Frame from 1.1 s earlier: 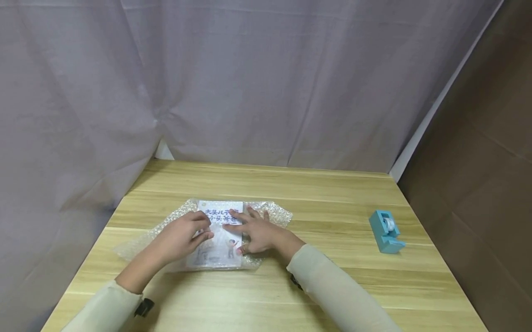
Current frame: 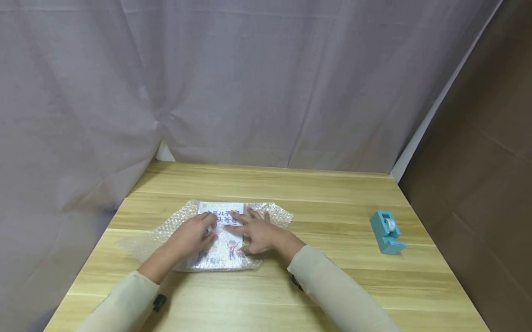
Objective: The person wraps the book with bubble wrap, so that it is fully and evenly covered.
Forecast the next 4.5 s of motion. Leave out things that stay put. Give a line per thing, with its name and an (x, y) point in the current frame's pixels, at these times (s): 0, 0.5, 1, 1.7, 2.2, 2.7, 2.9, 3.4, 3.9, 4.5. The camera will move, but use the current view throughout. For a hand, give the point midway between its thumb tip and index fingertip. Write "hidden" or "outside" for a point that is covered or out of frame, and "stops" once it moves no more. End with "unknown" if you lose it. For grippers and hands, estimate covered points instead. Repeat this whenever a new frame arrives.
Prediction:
left hand: (226, 232) (227, 232) (227, 232) (216, 241) (204, 243) (199, 237) (194, 238) (189, 243) (178, 221) (193, 211)

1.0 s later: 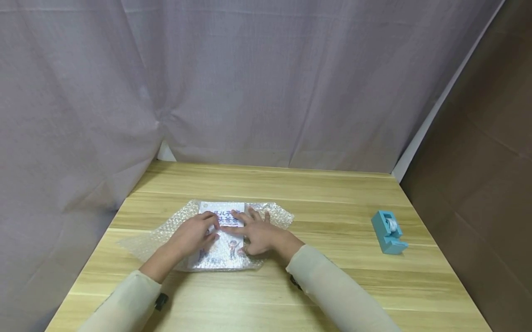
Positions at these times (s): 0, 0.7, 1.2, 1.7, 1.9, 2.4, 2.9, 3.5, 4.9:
clear bubble wrap sheet: (209, 240) (210, 238) (209, 238) (209, 239) (209, 239) (209, 238) (212, 237) (219, 237) (229, 237)
left hand: (228, 232) (217, 241) (205, 243) (200, 237) (195, 238) (190, 243) (179, 221) (193, 211) (233, 220)

